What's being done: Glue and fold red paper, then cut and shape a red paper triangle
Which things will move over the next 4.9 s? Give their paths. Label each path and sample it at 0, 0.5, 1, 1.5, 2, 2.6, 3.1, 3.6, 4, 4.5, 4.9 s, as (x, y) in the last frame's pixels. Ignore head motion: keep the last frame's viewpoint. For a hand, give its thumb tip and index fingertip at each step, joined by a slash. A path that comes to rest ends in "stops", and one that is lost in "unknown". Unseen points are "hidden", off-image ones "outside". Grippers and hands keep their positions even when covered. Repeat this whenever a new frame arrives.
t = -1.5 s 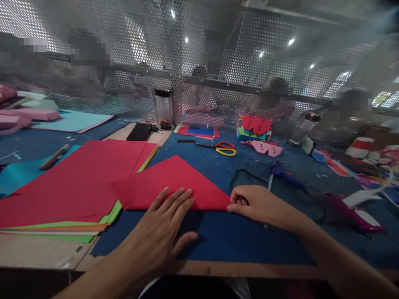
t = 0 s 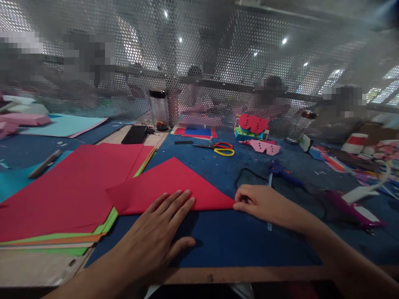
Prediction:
right hand: (235, 205)/(239, 208) (237, 206)/(242, 209) (236, 204)/(243, 209) (239, 203)/(244, 209) (246, 201)/(246, 208) (241, 203)/(245, 209) stops

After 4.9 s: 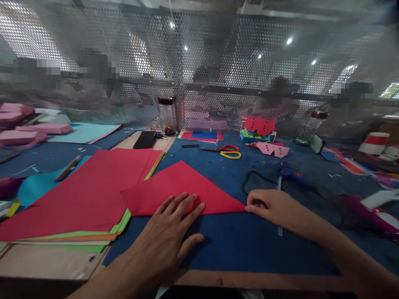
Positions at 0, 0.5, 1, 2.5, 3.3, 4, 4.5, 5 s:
left hand: (201, 236)/(206, 206) (201, 244)/(205, 212) (201, 246)/(204, 212) (201, 246)/(201, 216) (200, 247)/(201, 217) (199, 246)/(201, 217) (198, 245)/(201, 217) (198, 222)/(201, 214)
right hand: (248, 207)/(253, 213) (248, 207)/(252, 212) (218, 224)/(208, 216) (213, 226)/(211, 220) (228, 226)/(223, 218) (246, 222)/(240, 217) (257, 217)/(254, 217) (237, 207)/(235, 209)

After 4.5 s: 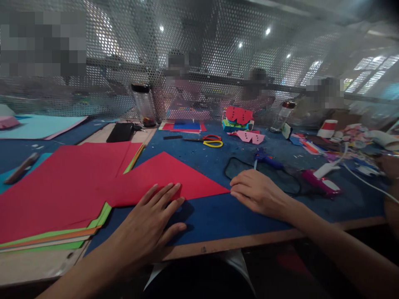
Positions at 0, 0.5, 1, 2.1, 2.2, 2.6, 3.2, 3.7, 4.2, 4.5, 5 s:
left hand: (184, 226)/(185, 202) (182, 206)/(185, 199) (183, 195)/(183, 195) (163, 198)/(168, 190) (160, 198)/(164, 190) (171, 198)/(165, 189) (155, 199)/(157, 187) (143, 203)/(148, 187) (128, 204)/(136, 188) (121, 205)/(131, 186) (114, 207)/(131, 187)
right hand: (234, 194)/(232, 195) (218, 189)/(217, 191) stops

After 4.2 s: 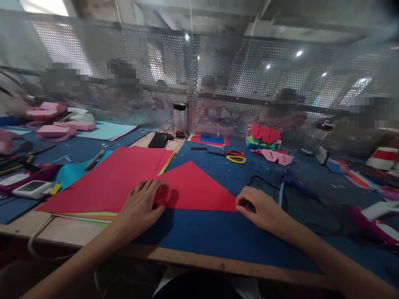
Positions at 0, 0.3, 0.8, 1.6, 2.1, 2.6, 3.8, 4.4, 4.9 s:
left hand: (160, 202)/(167, 190) (154, 202)/(163, 187) (149, 203)/(163, 187) (179, 186)/(174, 167) (180, 187)/(176, 170) (179, 186)/(177, 168) (172, 172)/(169, 158) (168, 174)/(168, 162) (166, 172)/(167, 164)
right hand: (240, 207)/(238, 208) (239, 207)/(239, 208) (240, 207)/(239, 208) (239, 207)/(239, 208) (239, 207)/(240, 208) (239, 206)/(240, 208) (239, 207)/(239, 208) (239, 206)/(239, 207) (215, 172)/(215, 162)

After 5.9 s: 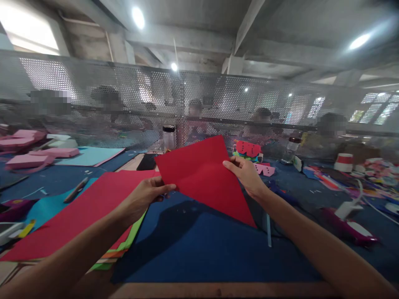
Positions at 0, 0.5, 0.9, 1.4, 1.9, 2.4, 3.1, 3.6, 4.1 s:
folded red paper sheet: (204, 175) (204, 147) (198, 196) (206, 210) (203, 199) stops
left hand: (178, 185)/(176, 186) (178, 158)/(178, 153) (180, 193)/(178, 189) (178, 224)/(183, 215) (182, 208)/(179, 206) (183, 207)/(175, 209) (182, 207)/(175, 209) (182, 208)/(174, 209) (183, 210)/(171, 212)
right hand: (224, 162)/(225, 165) (235, 149)/(234, 151) (233, 183)/(231, 181) (232, 214)/(229, 213) (226, 207)/(232, 210) stops

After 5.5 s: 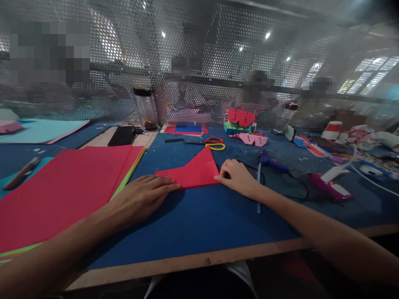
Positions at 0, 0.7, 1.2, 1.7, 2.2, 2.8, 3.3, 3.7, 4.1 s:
left hand: (165, 193)/(179, 187) (170, 197)/(182, 188) (172, 200)/(185, 189) stops
right hand: (215, 177)/(223, 180) (215, 177)/(223, 180) (215, 176)/(224, 180) (206, 172)/(207, 172) (188, 187)/(190, 185) (191, 186)/(193, 185) (205, 184)/(204, 182) (218, 182)/(215, 181) (227, 178)/(220, 179)

